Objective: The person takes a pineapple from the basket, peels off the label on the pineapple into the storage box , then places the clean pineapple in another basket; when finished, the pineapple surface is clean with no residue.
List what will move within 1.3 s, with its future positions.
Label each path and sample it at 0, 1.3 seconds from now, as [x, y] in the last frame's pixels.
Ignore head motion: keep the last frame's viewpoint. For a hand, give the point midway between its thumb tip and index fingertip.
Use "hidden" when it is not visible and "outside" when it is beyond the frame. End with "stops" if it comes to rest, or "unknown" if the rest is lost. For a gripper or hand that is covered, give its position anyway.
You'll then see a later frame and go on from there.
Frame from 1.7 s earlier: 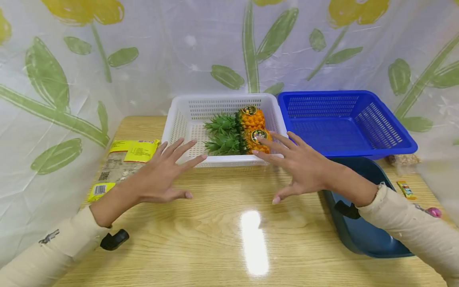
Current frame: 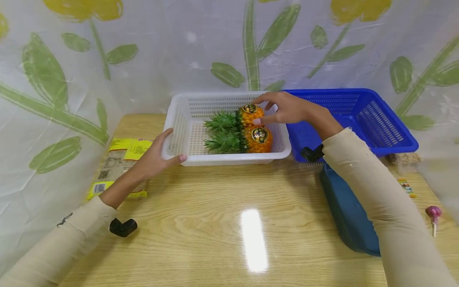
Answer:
right hand: [247, 113] [237, 106]

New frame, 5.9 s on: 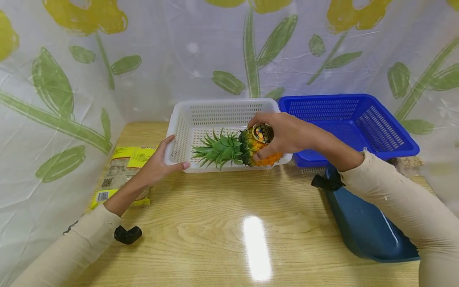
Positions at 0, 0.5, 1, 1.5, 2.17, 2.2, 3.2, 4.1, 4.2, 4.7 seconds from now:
small pineapple with green crown: [248, 148] [251, 179] [253, 198] [253, 202] stops
round black and gold label sticker: [263, 133] [267, 165] [267, 187] [265, 193] stops
left hand: [176, 147] [176, 148] [176, 148] [176, 147] [173, 144] [172, 143] [208, 181] [233, 201] stops
right hand: [245, 143] [249, 174] [251, 194] [250, 199] [250, 197] stops

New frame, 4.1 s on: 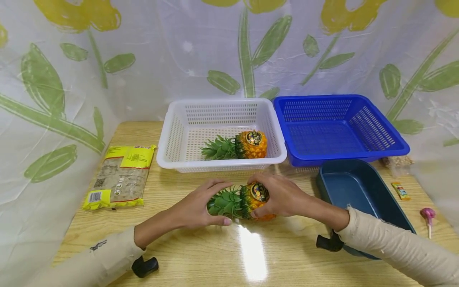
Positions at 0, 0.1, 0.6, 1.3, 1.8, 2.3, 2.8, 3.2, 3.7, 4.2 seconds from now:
round black and gold label sticker: [260, 192] [260, 192] [259, 191] [259, 189] [260, 190] [260, 189] [261, 187] [266, 185] [281, 186] [309, 187]
right hand: [244, 197] [244, 197] [244, 194] [249, 186] [250, 187] [254, 184] [257, 184] [261, 182] [275, 182] [301, 181]

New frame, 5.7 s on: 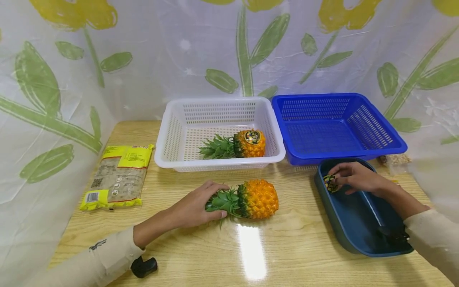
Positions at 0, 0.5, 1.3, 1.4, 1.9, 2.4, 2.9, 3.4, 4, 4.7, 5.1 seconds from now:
small pineapple with green crown: [246, 200] [246, 199] [246, 200] [246, 200] [246, 201] [246, 201] [246, 201] [246, 201] [246, 201] [248, 199] [255, 200]
right hand: [323, 177] [321, 175] [327, 174] [327, 174] [306, 173] [274, 178] [255, 186] [239, 193] [238, 196] [242, 196] [250, 197]

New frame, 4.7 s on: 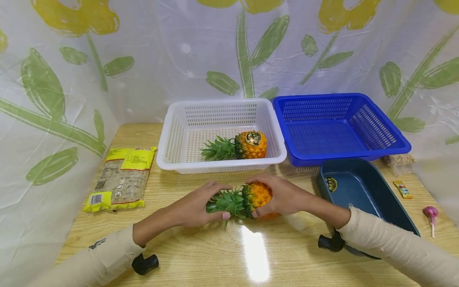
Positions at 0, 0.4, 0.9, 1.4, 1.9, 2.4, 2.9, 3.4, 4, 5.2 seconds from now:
small pineapple with green crown: [250, 200] [257, 201] [270, 200] [287, 195] [303, 174] [315, 147] [320, 129] [324, 117] [329, 112] [323, 120]
left hand: [226, 199] [225, 195] [219, 182] [210, 168] [205, 161] [208, 167] stops
right hand: [244, 197] [252, 198] [266, 197] [285, 192] [300, 175] [309, 145] [314, 128] [318, 115] [325, 111] [315, 119]

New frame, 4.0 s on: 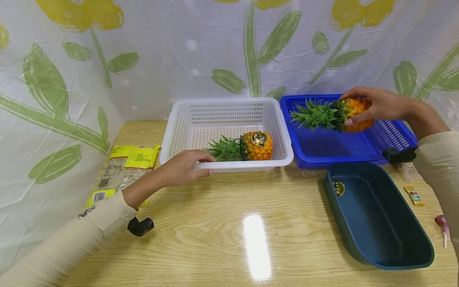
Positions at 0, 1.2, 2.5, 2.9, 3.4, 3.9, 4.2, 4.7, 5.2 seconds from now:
small pineapple with green crown: [341, 114] [333, 122] [329, 127] stops
left hand: [210, 169] [210, 169] [210, 169] [210, 169] [203, 163] [178, 150] [170, 149] [172, 152] [173, 152]
right hand: [335, 112] [324, 120] [324, 115] [322, 109] [312, 111] [287, 121] [273, 126] [252, 127] [244, 130]

